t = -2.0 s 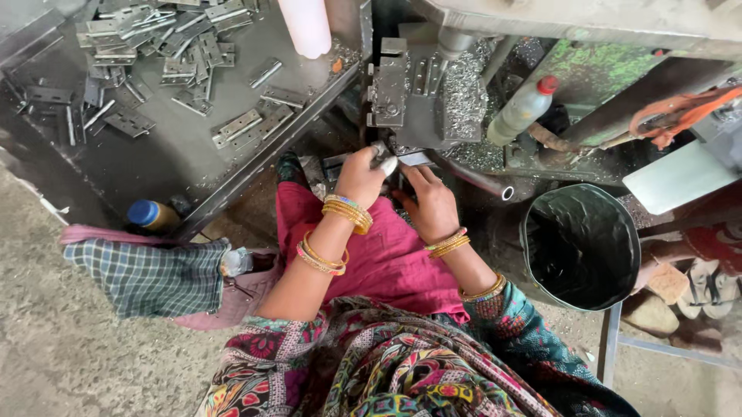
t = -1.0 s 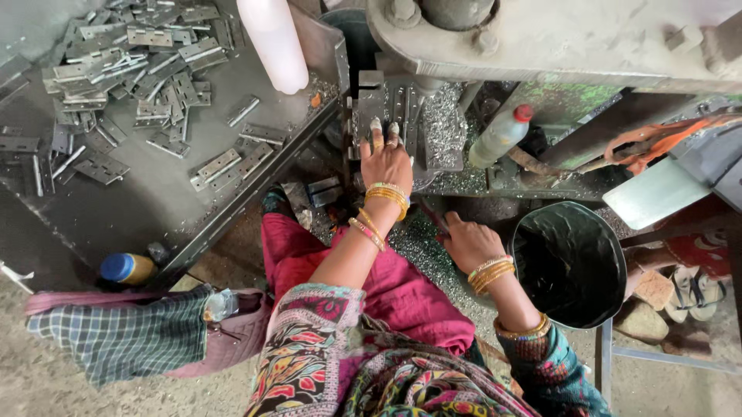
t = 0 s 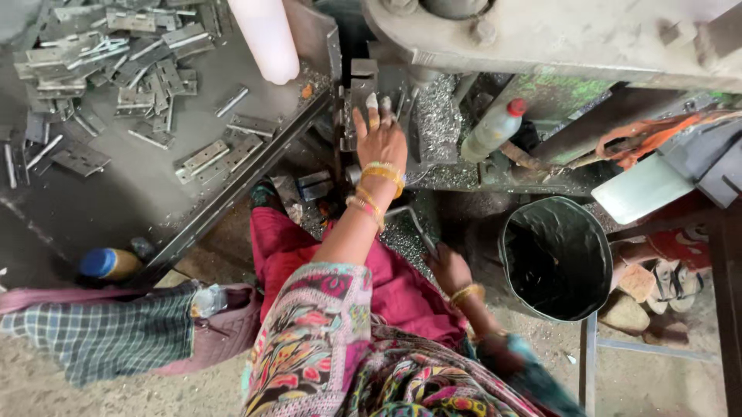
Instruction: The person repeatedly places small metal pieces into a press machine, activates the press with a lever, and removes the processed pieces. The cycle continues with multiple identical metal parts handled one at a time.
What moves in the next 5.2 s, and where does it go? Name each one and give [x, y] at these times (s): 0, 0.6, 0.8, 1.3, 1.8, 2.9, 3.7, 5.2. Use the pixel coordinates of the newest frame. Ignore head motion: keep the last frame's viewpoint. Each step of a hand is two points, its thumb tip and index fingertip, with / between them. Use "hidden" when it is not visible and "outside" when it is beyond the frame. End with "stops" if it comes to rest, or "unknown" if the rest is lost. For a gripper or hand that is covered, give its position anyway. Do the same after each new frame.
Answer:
bent metal press lever: [417, 226] [422, 216] [427, 207] [424, 207] [421, 204] [418, 227] [423, 221] [434, 214]
small steel hinge: [391, 102] [393, 83] [400, 133] [395, 138] [396, 129] [387, 100] [389, 97] hidden
small steel hinge: [250, 125] [250, 125] [250, 125] [250, 125] [250, 125] [250, 125] [250, 125] [273, 121]
left hand: [393, 130]/[389, 115] [396, 121]/[397, 99] [410, 175]/[399, 151] [401, 143]/[392, 139] [410, 151]/[396, 137] [390, 127]/[389, 119] [395, 123]/[389, 114] [278, 137]/[270, 124]
right hand: [425, 248]/[436, 246] [425, 247]/[441, 240] [446, 218]/[454, 205] [438, 223]/[447, 207] [430, 220]/[448, 203] [427, 250]/[442, 244] [432, 242]/[445, 240] [438, 245]/[459, 229]

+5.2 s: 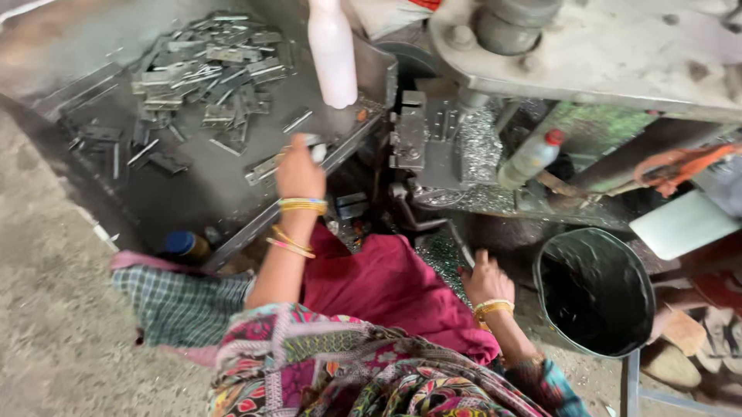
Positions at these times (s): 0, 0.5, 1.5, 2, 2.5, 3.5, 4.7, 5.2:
bent metal press lever: [456, 235] [468, 203] [441, 237] [435, 245] [435, 243] [446, 222] [442, 244] [443, 243]
small steel hinge: [311, 142] [391, 187] [412, 152] [409, 142] [410, 134] [418, 170] [415, 141] [412, 132]
left hand: [313, 157]/[307, 146] [402, 193]/[394, 186] [417, 171]/[410, 166] [418, 167]/[412, 154] [414, 163]/[413, 146] [422, 198]/[415, 181] [418, 159]/[415, 148] [412, 161]/[409, 147]
right hand: [459, 266]/[480, 252] [410, 213]/[406, 203] [451, 265]/[462, 254] [444, 269]/[453, 269] [442, 277]/[456, 279] [460, 217]/[476, 213] [451, 266]/[463, 265] [449, 272]/[462, 274]

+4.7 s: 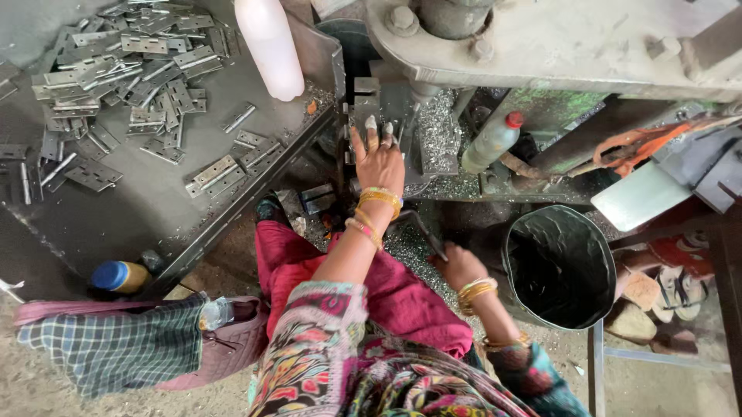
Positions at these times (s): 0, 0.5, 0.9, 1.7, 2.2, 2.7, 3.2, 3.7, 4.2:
small steel hinge: [211, 175] [211, 175] [211, 175] [205, 179] [381, 152] [392, 135] [388, 134] [388, 121] [396, 107]
left hand: [396, 146]/[391, 134] [390, 149]/[386, 134] [392, 144]/[387, 126] [262, 157]/[257, 136] [374, 149]/[377, 134] [407, 164]/[392, 159] [392, 165]/[386, 158] [393, 151]/[389, 141] [396, 138]/[395, 123]

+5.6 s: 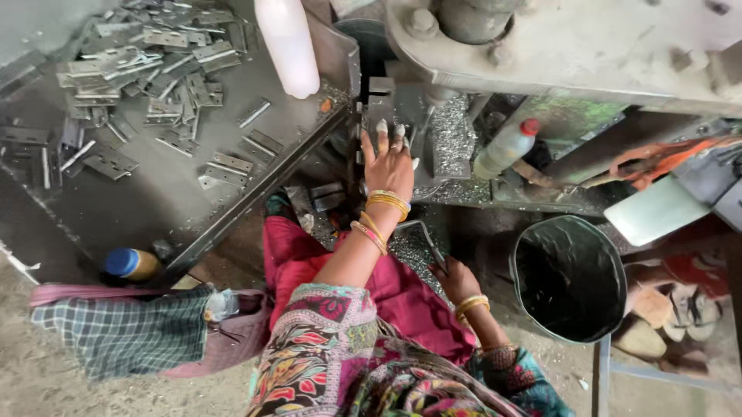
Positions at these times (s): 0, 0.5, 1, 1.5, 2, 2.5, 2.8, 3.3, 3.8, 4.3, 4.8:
bent metal press lever: [427, 235] [426, 233] [429, 230] [425, 231] [451, 207] [451, 207] [451, 207] [436, 228] [431, 240] [432, 236] [435, 231]
small steel hinge: [401, 134] [401, 118] hidden hidden hidden hidden hidden hidden hidden hidden hidden
small steel hinge: [254, 111] [254, 111] [254, 111] [260, 121] [368, 200] [381, 197] [396, 168] [408, 149] [405, 137] [409, 124] [407, 112]
left hand: [409, 158]/[397, 139] [400, 146]/[399, 129] [372, 134]/[369, 115] [253, 134]/[250, 116] [379, 212]/[373, 191] [387, 202]/[385, 202] [395, 168]/[387, 157] [422, 173]/[407, 162] [416, 165]/[402, 148] [405, 157]/[404, 144] [406, 152]/[408, 134]
right hand: [429, 265]/[441, 265] [435, 269]/[448, 267] [438, 266]/[451, 268] [436, 272]/[451, 271] [382, 230]/[395, 194] [390, 223]/[393, 190] [431, 197]/[450, 158] [449, 250]/[461, 240] [434, 267]/[449, 266] [441, 265]/[453, 263] [444, 270]/[455, 270]

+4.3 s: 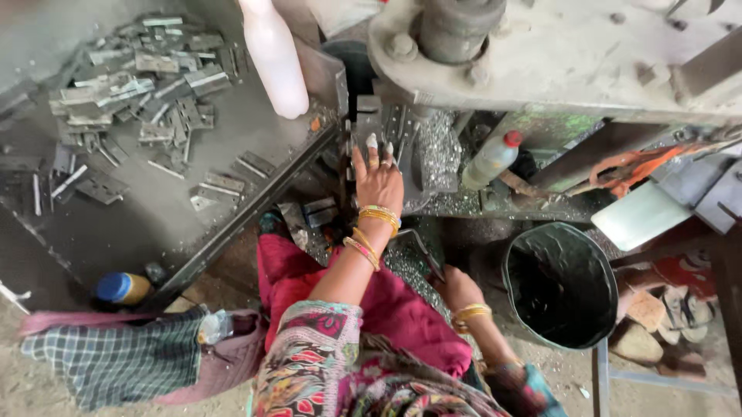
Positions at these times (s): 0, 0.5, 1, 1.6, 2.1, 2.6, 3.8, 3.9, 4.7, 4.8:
bent metal press lever: [421, 246] [424, 240] [421, 245] [421, 245] [427, 228] [419, 231] [421, 244] [423, 241] [414, 239] [416, 234]
small steel hinge: [391, 139] [389, 127] [390, 124] [387, 123] [402, 147] [388, 154] [389, 131] [391, 129] hidden hidden
small steel hinge: [223, 184] [223, 184] [223, 184] [223, 184] [223, 184] [223, 184] [223, 184] [223, 184] [202, 196] [211, 195]
left hand: [391, 170]/[389, 157] [391, 165]/[393, 148] [395, 154]/[392, 137] [391, 164]/[391, 146] [411, 166]/[407, 159] [401, 177]/[385, 160] [394, 161]/[391, 148] [395, 158]/[391, 145] [204, 189]/[209, 180] [212, 184]/[219, 178]
right hand: [432, 274]/[443, 271] [435, 278]/[446, 278] [428, 272]/[440, 273] [424, 273]/[439, 271] [441, 226]/[454, 216] [435, 243]/[450, 230] [424, 271]/[440, 274] [430, 274]/[444, 275] stops

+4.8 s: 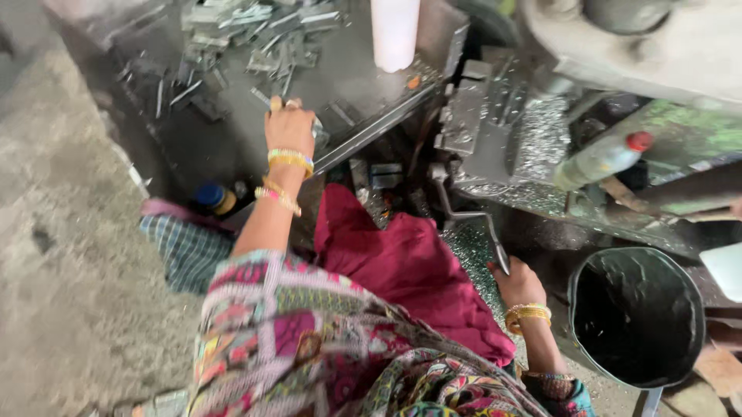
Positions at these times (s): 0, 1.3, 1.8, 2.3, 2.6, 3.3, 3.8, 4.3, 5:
bent metal press lever: [487, 222] [488, 237] [490, 242] [488, 232] [490, 239] [501, 218] [501, 222] [485, 232] [482, 240]
small steel hinge: [317, 131] [494, 132] [491, 127] [498, 111] [496, 112] [495, 173] [496, 153] [493, 118] [497, 105]
left hand: [305, 125]/[313, 121] [504, 167]/[488, 145] [484, 157]/[480, 142] [482, 151]/[485, 132] [480, 147]/[486, 130] [485, 182]/[487, 171] [490, 182]/[478, 166] [489, 150]/[486, 137] [486, 139]/[486, 121]
right hand: [493, 268]/[498, 268] [492, 269]/[507, 270] [491, 270]/[505, 273] [489, 266]/[502, 269] [488, 273]/[506, 275] [522, 228]/[535, 222] [501, 237]/[524, 233] [485, 263]/[498, 265] [482, 267]/[497, 268]

